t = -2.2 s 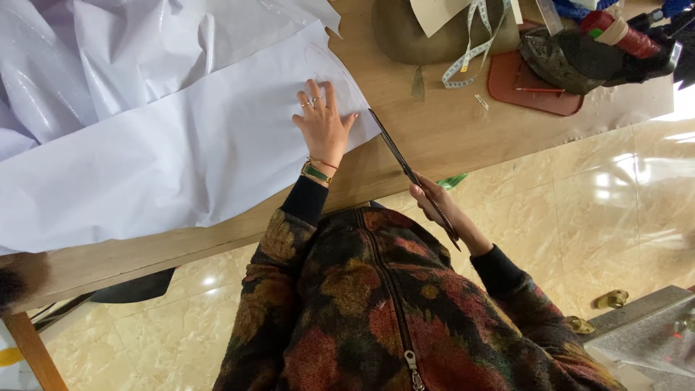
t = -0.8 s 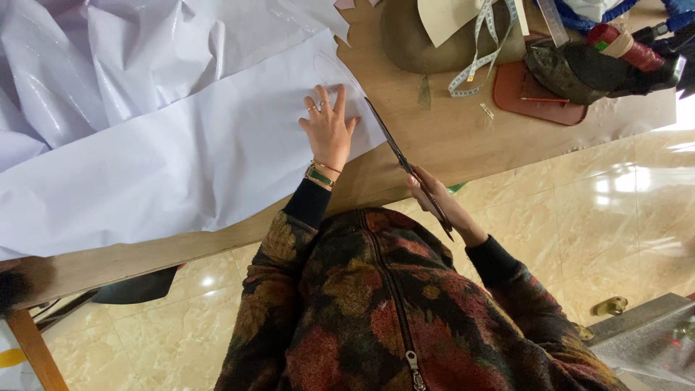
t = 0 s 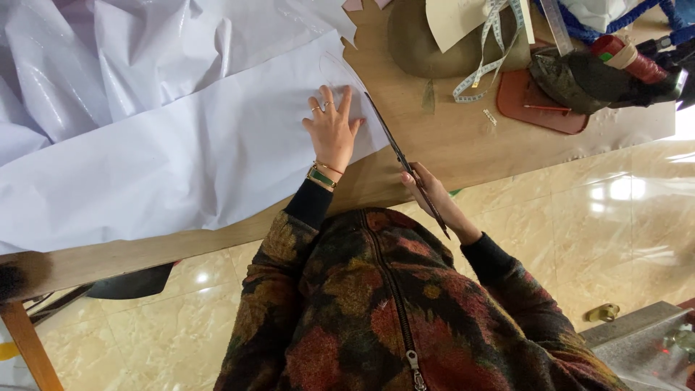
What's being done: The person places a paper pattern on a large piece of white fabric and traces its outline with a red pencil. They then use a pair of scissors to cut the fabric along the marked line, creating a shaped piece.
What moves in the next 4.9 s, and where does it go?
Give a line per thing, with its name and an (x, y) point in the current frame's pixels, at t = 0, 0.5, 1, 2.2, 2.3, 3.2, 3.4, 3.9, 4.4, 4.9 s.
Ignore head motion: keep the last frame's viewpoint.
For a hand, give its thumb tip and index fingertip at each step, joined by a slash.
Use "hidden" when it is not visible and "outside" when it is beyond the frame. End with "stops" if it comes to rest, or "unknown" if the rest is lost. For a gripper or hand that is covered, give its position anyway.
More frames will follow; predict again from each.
large tailor's scissors: (407, 165) (406, 159) (402, 152) (397, 138) (397, 137) (397, 126) (397, 123) (399, 121) (397, 112) (399, 107)
left hand: (358, 121)/(346, 91) (356, 118)/(339, 87) (353, 115)/(334, 82) (354, 115)/(332, 77) (354, 115)/(332, 77) (355, 116)/(326, 78) stops
right hand: (402, 170)/(401, 166) (402, 165)/(399, 165) (400, 158)/(397, 163) (396, 148)/(395, 153) (398, 146)/(397, 153) (396, 133)/(398, 142) (395, 129)/(397, 139) (400, 128)/(401, 136) (395, 117)/(398, 128) (401, 121)/(403, 124)

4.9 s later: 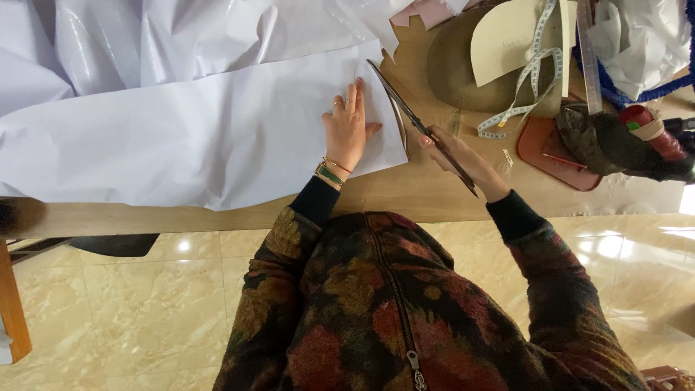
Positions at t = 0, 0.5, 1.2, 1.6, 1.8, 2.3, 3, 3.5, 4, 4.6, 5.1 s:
large tailor's scissors: (422, 128) (424, 121) (434, 134) (439, 211) (438, 240) (418, 232) (412, 221) (411, 220) (407, 212) (406, 209) (401, 196)
left hand: (377, 127)/(357, 81) (376, 128)/(356, 82) (378, 126)/(358, 80) (375, 148)/(362, 88) (377, 156)/(364, 91) (380, 156)/(365, 96) (381, 157)/(366, 96) (381, 155)/(365, 96) (363, 131)/(362, 101) (361, 129)/(362, 100) (355, 125)/(361, 103)
right hand: (422, 142)/(423, 146) (423, 131)/(421, 132) (436, 147)/(431, 152) (449, 216)/(441, 229) (452, 244)/(434, 256) (423, 243)/(404, 239) (412, 233)/(399, 229) (409, 228)/(401, 232) (408, 214)/(403, 228) (407, 210)/(405, 226) (400, 198)/(401, 210)

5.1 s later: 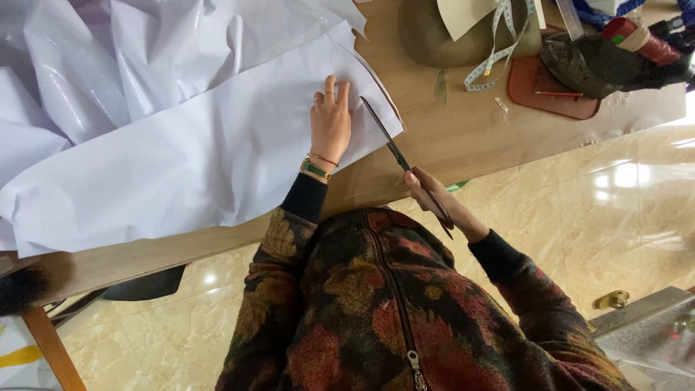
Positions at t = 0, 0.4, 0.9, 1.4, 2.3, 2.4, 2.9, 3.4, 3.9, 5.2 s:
large tailor's scissors: (407, 168) (405, 168) (407, 168) (402, 159) (399, 151) (399, 150) (400, 146) (401, 142) (404, 138) (401, 134)
left hand: (345, 113)/(345, 89) (347, 111)/(353, 92) (349, 112)/(351, 87) (350, 113)/(344, 81) (351, 117)/(339, 81) (351, 118)/(340, 81) (350, 118)/(340, 88) (350, 118)/(342, 90) (352, 119)/(342, 90) (361, 121)/(341, 88)
right hand: (407, 170)/(410, 183) (405, 170)/(410, 184) (406, 170)/(409, 183) (398, 163)/(405, 178) (394, 154)/(405, 169) (395, 154)/(404, 170) (398, 152)/(405, 164) (400, 148)/(408, 161) (402, 141)/(413, 157) (397, 135)/(407, 150)

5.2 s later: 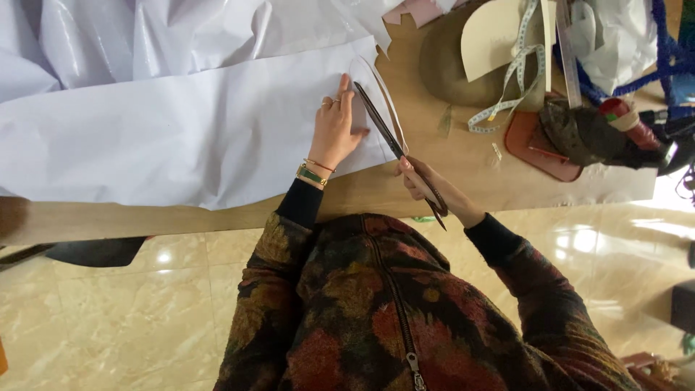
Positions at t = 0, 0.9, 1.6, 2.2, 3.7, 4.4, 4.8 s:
large tailor's scissors: (401, 155) (388, 152) (382, 152) (389, 153) (366, 154) (350, 156) (350, 165)
large white fabric sheet: (187, 102) (187, 102) (179, 90) (175, 87) (157, 72) (154, 67) (153, 66)
left hand: (364, 133)/(352, 97) (364, 140)/(352, 112) (354, 131)/(350, 89) (359, 147)/(355, 148) (335, 95)/(344, 78) (334, 85)/(344, 73) (335, 84)/(346, 73)
right hand: (397, 155)/(403, 171) (388, 150)/(387, 168) (384, 147)/(380, 169) (393, 143)/(381, 169) (366, 149)/(355, 169) (357, 151)/(335, 173) (362, 160)/(336, 179)

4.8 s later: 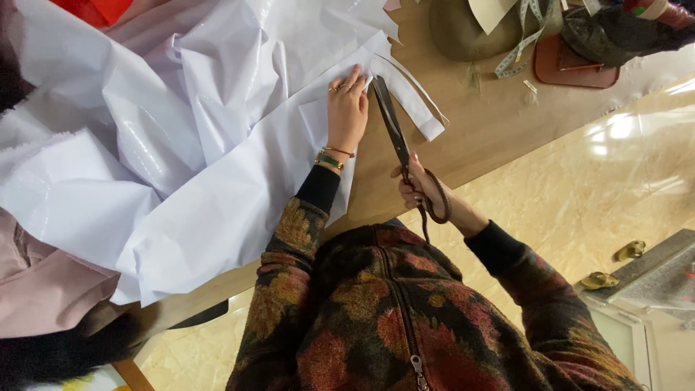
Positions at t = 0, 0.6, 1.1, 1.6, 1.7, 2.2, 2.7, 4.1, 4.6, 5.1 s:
large tailor's scissors: (404, 160) (401, 146) (396, 142) (390, 141) (389, 142) (385, 135) (382, 133) (363, 128) (365, 128) (386, 144)
left hand: (360, 91)/(367, 77) (361, 89)/(367, 79) (360, 89)/(368, 78) (360, 89)/(367, 78) (360, 88)/(367, 77) (359, 87)/(366, 78) (357, 87)/(365, 80) (356, 87)/(364, 88) (356, 88)/(351, 105) (358, 89)/(358, 102)
right hand: (414, 151)/(394, 177) (406, 142)/(388, 168) (397, 142)/(387, 166) (393, 143)/(386, 167) (394, 144)/(387, 167) (387, 140)/(382, 164) (385, 139)/(375, 164) (364, 137)/(351, 165) (362, 133)/(355, 166) (382, 140)/(364, 165)

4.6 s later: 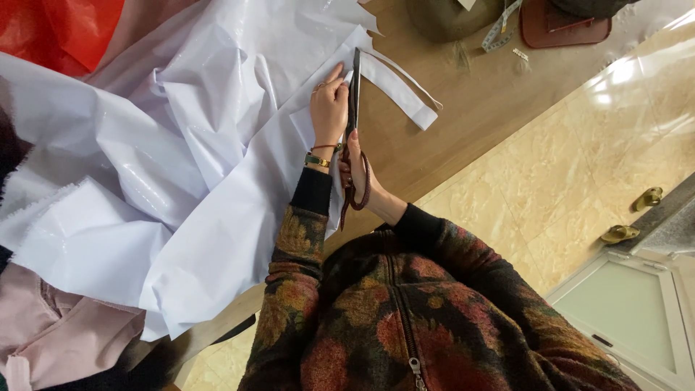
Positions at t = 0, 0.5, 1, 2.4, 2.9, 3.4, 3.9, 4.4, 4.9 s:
large tailor's scissors: (351, 137) (375, 149) (508, 92) outside stops
small curved white fabric piece: hidden (409, 94) (409, 94) (455, 59) (497, 81) (500, 84) (495, 82) (501, 77) (502, 72)
left hand: (341, 85)/(339, 103) (343, 85)/(345, 99) (366, 82)/(355, 64) (444, 59)/(431, 54) (486, 72)/(478, 64) (481, 80)/(483, 71) (478, 80)/(480, 73) (484, 77)/(482, 71) (496, 85)/(488, 76)
right hand: (354, 131)/(352, 164) (375, 134)/(361, 162) (456, 114)/(475, 105) (503, 77)/(497, 50) (508, 60)/(509, 62) (512, 67)/(506, 59) (502, 68)/(498, 64) stops

